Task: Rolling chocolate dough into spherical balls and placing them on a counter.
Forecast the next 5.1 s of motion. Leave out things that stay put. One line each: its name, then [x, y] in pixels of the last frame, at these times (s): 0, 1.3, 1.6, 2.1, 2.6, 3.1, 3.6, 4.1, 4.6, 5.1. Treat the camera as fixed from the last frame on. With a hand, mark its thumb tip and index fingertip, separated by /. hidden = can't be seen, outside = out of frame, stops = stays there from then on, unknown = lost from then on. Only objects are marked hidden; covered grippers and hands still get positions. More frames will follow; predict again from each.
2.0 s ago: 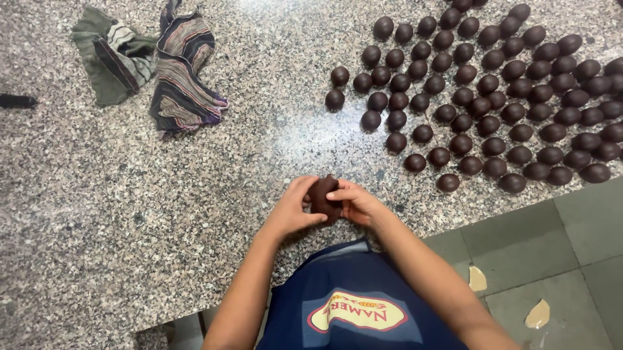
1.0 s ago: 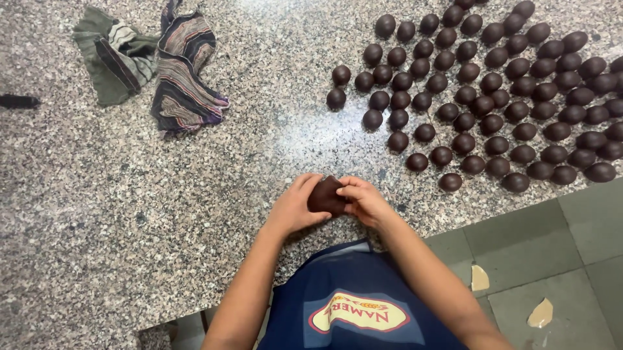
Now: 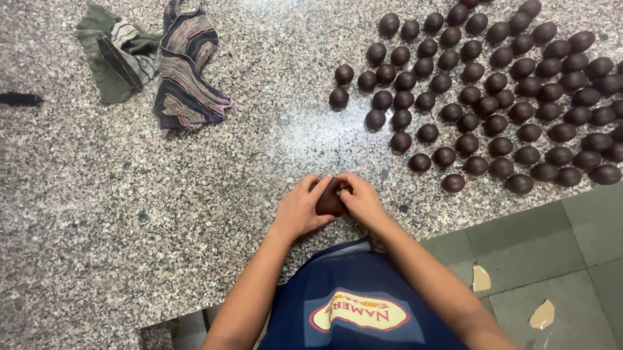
left hand: [331, 220]/[329, 176] [304, 188]/[308, 180] [304, 185]/[308, 178] [306, 185]/[314, 178] [307, 186]/[318, 180] [305, 187]/[316, 181] [307, 194]/[307, 187] [310, 203]/[309, 199] [317, 214]/[310, 208] [324, 218]/[322, 211]
right hand: [342, 191]/[338, 179] [340, 186]/[333, 178] [343, 185]/[335, 175] [342, 188]/[333, 177] [345, 186]/[330, 179] [349, 189]/[333, 181] [340, 191]/[336, 185] [336, 198]/[334, 190] [337, 207]/[339, 199] [336, 214]/[338, 210]

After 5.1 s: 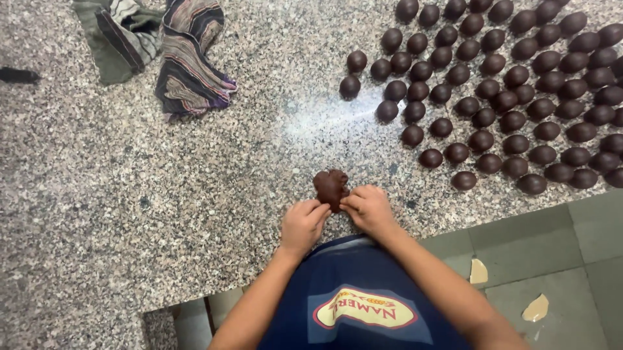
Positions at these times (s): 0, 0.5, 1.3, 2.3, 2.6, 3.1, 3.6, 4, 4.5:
left hand: [329, 214]/[328, 207] [337, 227]/[333, 206] [334, 228]/[332, 210] [316, 208]/[315, 202] [327, 215]/[312, 193] [328, 215]/[310, 188] [319, 203]/[311, 180] [320, 197]/[316, 177] [326, 203]/[319, 172]
right hand: [342, 209]/[344, 205] [351, 222]/[340, 206] [352, 224]/[343, 207] [349, 207]/[346, 195] [336, 213]/[342, 187] [336, 212]/[341, 182] [342, 199]/[338, 175] [338, 193]/[332, 173] [335, 197]/[330, 172]

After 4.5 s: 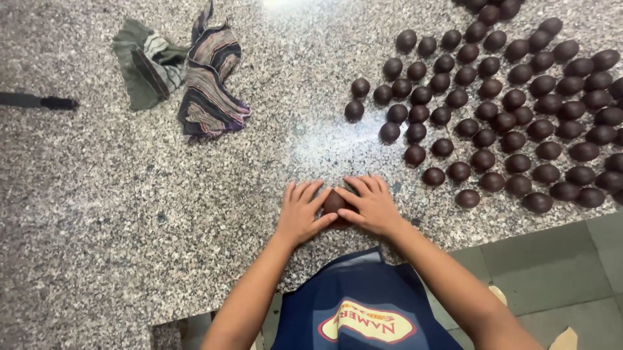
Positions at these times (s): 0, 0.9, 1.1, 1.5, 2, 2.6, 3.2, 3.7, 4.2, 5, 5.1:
lump of chocolate dough: [335, 204] [337, 202] [336, 202] [336, 203] [336, 205] [335, 206] [323, 221] [329, 211] [336, 207] stops
left hand: [333, 215]/[327, 186] [336, 222]/[323, 186] [336, 221]/[324, 185] [332, 214]/[325, 186] [330, 213]/[328, 201] [313, 207]/[312, 196] [275, 204]/[266, 194] [278, 193]/[270, 184] [282, 199]/[276, 189] [336, 228]/[323, 193] [340, 236]/[329, 193]
right hand: [342, 209]/[337, 186] [345, 219]/[344, 189] [345, 218]/[343, 191] [347, 213]/[346, 192] [343, 213]/[341, 202] [346, 209]/[345, 198] [295, 211]/[291, 182] [319, 201]/[321, 179] [325, 241]/[325, 206] [337, 231]/[345, 191] [339, 232]/[345, 190]

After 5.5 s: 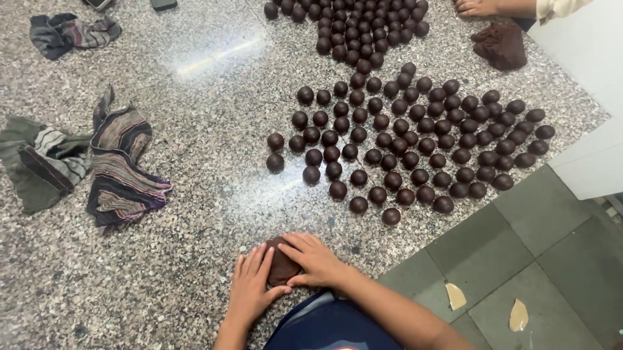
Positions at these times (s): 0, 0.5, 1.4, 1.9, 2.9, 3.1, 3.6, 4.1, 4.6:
lump of chocolate dough: [282, 262] [279, 254] [290, 246] [292, 243] [265, 271] [265, 268] [278, 254] [286, 236] [278, 268]
left hand: [291, 291]/[269, 248] [280, 269]/[270, 247] [303, 270]/[281, 242] [308, 239]/[280, 209] [276, 280]/[275, 270] [278, 273]/[264, 256] [291, 252]/[279, 251] [279, 247]/[276, 238] [250, 254]/[271, 244]
right hand: [290, 286]/[280, 244] [287, 267]/[284, 245] [289, 253]/[281, 234] [303, 234]/[303, 218] [287, 229]/[293, 217] [286, 228]/[292, 217] [288, 232]/[291, 223] [286, 235]/[285, 226] [291, 280]/[273, 251]

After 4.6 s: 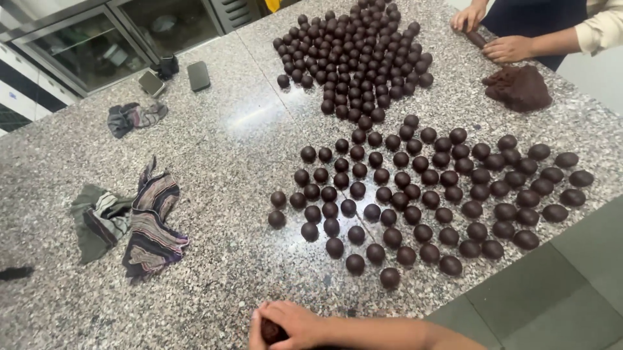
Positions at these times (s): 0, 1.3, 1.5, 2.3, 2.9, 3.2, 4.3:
lump of chocolate dough: [273, 331] [267, 337] [271, 327] [273, 322] [282, 323] [287, 336] [269, 335]
left hand: [252, 312]/[275, 301] [245, 309]/[260, 327] [246, 312]/[266, 318] [280, 320]/[274, 306] [301, 330]/[269, 302] [306, 336]/[282, 311] [240, 319]/[245, 296]
right hand: [274, 349]/[261, 314] [281, 324]/[282, 336] [283, 318]/[278, 327] [284, 309]/[280, 322] [287, 303]/[279, 322] [290, 318]/[284, 336] outside/[258, 323]

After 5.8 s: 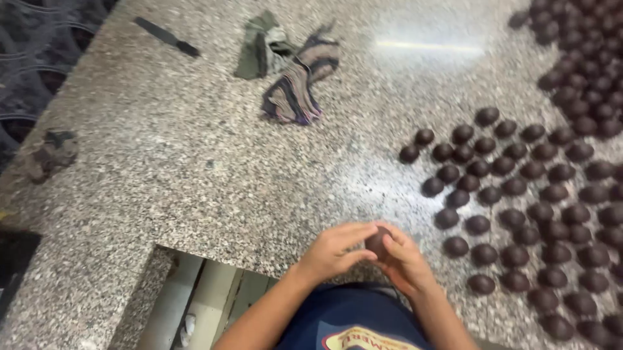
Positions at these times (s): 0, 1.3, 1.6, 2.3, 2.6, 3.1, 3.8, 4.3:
lump of chocolate dough: [379, 243] [382, 258] [382, 257] [383, 256] [398, 259] [403, 270] [380, 225] [373, 229]
left hand: [373, 260]/[378, 234] [376, 250]/[377, 193] [389, 347]/[402, 229] [353, 281]/[363, 160] [393, 332]/[395, 200] [403, 348]/[403, 234] [369, 243]/[371, 218] [348, 210]/[354, 211]
right hand: [388, 238]/[376, 225] [412, 265]/[410, 209] [451, 263]/[430, 182] [409, 288]/[391, 202] [440, 273]/[432, 196] [448, 271]/[440, 196] [388, 222]/[373, 208] [368, 245]/[376, 223]

